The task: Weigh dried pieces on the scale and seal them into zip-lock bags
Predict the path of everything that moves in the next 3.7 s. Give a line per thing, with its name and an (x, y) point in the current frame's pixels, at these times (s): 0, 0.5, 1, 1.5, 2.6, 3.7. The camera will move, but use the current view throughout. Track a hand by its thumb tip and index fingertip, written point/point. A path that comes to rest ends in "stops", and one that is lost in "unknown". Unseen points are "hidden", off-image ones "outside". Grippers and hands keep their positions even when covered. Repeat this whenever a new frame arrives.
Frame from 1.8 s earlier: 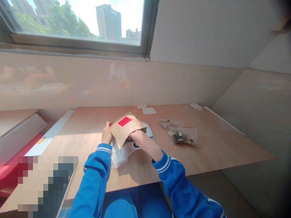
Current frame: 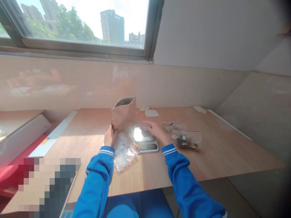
dark dried slice: hidden hidden (127, 132) (125, 131) (137, 127) (139, 130)
right hand: (145, 127)/(143, 122) (149, 126)/(146, 121) (130, 135)/(127, 130) (125, 133)/(126, 131) (138, 128)/(136, 126) (149, 136)/(144, 135)

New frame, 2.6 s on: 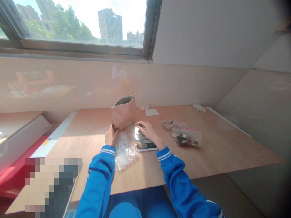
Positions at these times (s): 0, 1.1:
right hand: (139, 127)/(136, 125) (150, 135)/(145, 133)

